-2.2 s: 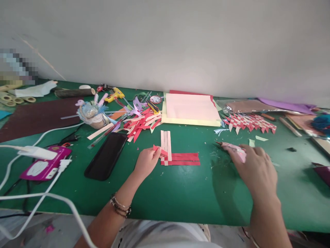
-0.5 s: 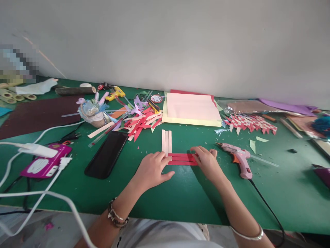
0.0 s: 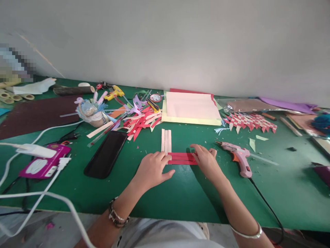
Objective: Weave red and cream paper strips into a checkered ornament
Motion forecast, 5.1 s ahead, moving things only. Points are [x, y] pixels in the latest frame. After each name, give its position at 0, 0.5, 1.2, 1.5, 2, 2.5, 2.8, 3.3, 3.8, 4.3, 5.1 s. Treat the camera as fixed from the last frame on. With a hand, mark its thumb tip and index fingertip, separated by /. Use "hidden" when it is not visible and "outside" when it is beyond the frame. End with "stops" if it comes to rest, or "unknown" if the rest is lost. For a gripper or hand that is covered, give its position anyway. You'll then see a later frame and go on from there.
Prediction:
woven red and cream paper strips: [170, 156] [170, 156] [171, 156] [168, 154] [170, 156] [171, 156] [170, 156] [168, 154] [169, 155] [167, 149] [168, 130]
left hand: [173, 170]/[171, 159] [172, 168]/[170, 158] [172, 167]/[170, 157] [169, 164]/[167, 161] [166, 161]/[165, 161] [165, 161]/[164, 163] [165, 161]/[164, 164] [167, 161]/[162, 151] [166, 161]/[166, 158] [169, 156]/[168, 150] [166, 130]/[167, 130]
right hand: [197, 153]/[190, 148] [204, 152]/[197, 148] [198, 161]/[187, 157] [177, 161]/[168, 156] [194, 162]/[183, 157] [203, 162]/[193, 157] [210, 163]/[200, 156] [183, 163]/[178, 150] [176, 158]/[174, 147] [179, 150]/[171, 142] [170, 129]/[169, 134]

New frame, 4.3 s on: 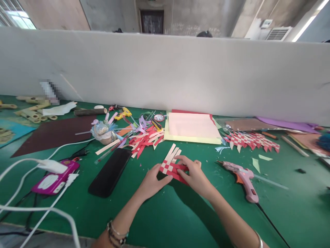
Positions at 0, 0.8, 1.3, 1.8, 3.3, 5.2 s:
woven red and cream paper strips: [170, 167] [170, 149] [177, 132] [185, 136] [102, 114] [118, 118]
stack of pink, yellow and red paper sheets: [192, 127] [192, 127] [192, 127] [192, 127] [192, 127] [185, 126]
left hand: [171, 175]/[171, 168] [168, 149]/[170, 148] [175, 132]/[172, 136] [182, 136]/[182, 142] [96, 107]/[96, 105] [110, 108]/[113, 109]
right hand: [181, 168]/[173, 160] [171, 148]/[171, 153] [182, 129]/[180, 129] [191, 130]/[192, 135] [144, 151]/[145, 145] [187, 130]/[190, 118]

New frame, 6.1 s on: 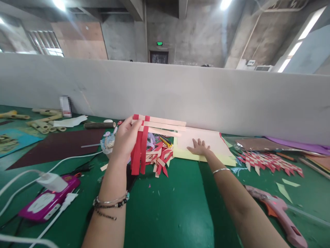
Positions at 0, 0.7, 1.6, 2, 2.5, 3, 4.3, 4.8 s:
woven red and cream paper strips: [145, 129] [155, 128] [152, 127] [152, 128] [151, 127] [153, 128] [153, 131] [149, 130]
stack of pink, yellow and red paper sheets: [200, 144] [195, 150] [194, 147] [195, 147] [197, 140] [202, 129] [201, 133] hidden
left hand: [141, 119]/[144, 121] [151, 119]/[153, 121] [149, 118]/[151, 121] [149, 118]/[151, 122] [149, 118]/[151, 120] [149, 118]/[151, 121] [151, 121]/[152, 125] [146, 120]/[149, 124]
right hand: [188, 147]/[194, 139] [181, 168]/[181, 153] [191, 158]/[188, 152] [199, 166]/[189, 156] [196, 152]/[197, 147] [211, 135]/[210, 132] [195, 143]/[196, 140] unknown

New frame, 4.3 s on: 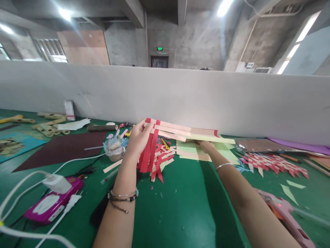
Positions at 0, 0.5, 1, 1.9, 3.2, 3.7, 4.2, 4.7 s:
woven red and cream paper strips: [156, 132] [152, 131] [160, 133] [167, 131] [180, 146] [184, 146] [185, 145] [182, 140]
red and yellow handled scissors: [197, 143] hidden hidden [219, 144] [213, 159] [210, 159] [215, 156] [214, 155]
stack of pink, yellow and red paper sheets: [202, 135] hidden hidden [223, 143] stops
left hand: [153, 123]/[155, 127] [149, 122]/[151, 125] [158, 123]/[159, 126] [161, 121]/[163, 123] [179, 134]/[176, 143] [182, 140]/[177, 145] [182, 139]/[176, 145] [175, 133]/[173, 140]

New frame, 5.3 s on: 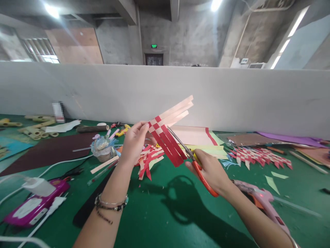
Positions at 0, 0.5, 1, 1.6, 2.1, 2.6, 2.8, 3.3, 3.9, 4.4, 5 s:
woven red and cream paper strips: [162, 128] [167, 133] [166, 134] [168, 136] [168, 136] [166, 136] [162, 135] [149, 122] [162, 126] stops
red and yellow handled scissors: [192, 157] [192, 157] [192, 157] [194, 157] [195, 157] [194, 155] [201, 149] [209, 151] [193, 158] stops
left hand: [150, 124]/[151, 128] [161, 130]/[160, 131] [166, 129]/[165, 135] [167, 130]/[168, 136] [168, 130]/[167, 137] [165, 129]/[165, 137] [162, 127]/[161, 135] [151, 123]/[149, 125] [166, 129]/[165, 128] [168, 129]/[169, 127] [165, 129]/[167, 132]
right hand: [185, 162]/[199, 165] [186, 162]/[199, 167] [188, 162]/[201, 167] [189, 163]/[204, 169] [189, 163]/[203, 170] [190, 166]/[203, 167] [197, 157]/[202, 163] [201, 159]/[208, 166] [187, 163]/[201, 168] [187, 161]/[199, 164] [187, 161]/[199, 164]

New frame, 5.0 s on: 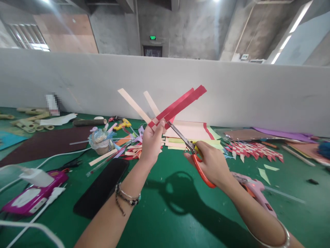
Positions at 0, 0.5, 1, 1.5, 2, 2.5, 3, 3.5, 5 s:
woven red and cream paper strips: [161, 118] [161, 120] [161, 120] [159, 122] [148, 119] [158, 133] [182, 154] [191, 143] [156, 112]
red and yellow handled scissors: [192, 148] [191, 150] [191, 150] [191, 149] [209, 137] [210, 137] [208, 139] [221, 133] [190, 152]
left hand: [163, 120]/[165, 124] [167, 121]/[169, 124] [168, 121]/[168, 124] [166, 121]/[163, 128] [152, 122]/[148, 124] [156, 132]/[154, 135] [181, 153]/[172, 163] [172, 130]/[169, 134] [153, 116]/[151, 127]
right hand: [184, 153]/[196, 156] [185, 155]/[199, 160] [184, 156]/[200, 162] [184, 156]/[202, 161] [203, 141]/[204, 153] [203, 139]/[203, 151] [190, 155]/[197, 152] [199, 143]/[206, 144] [184, 160]/[197, 163]

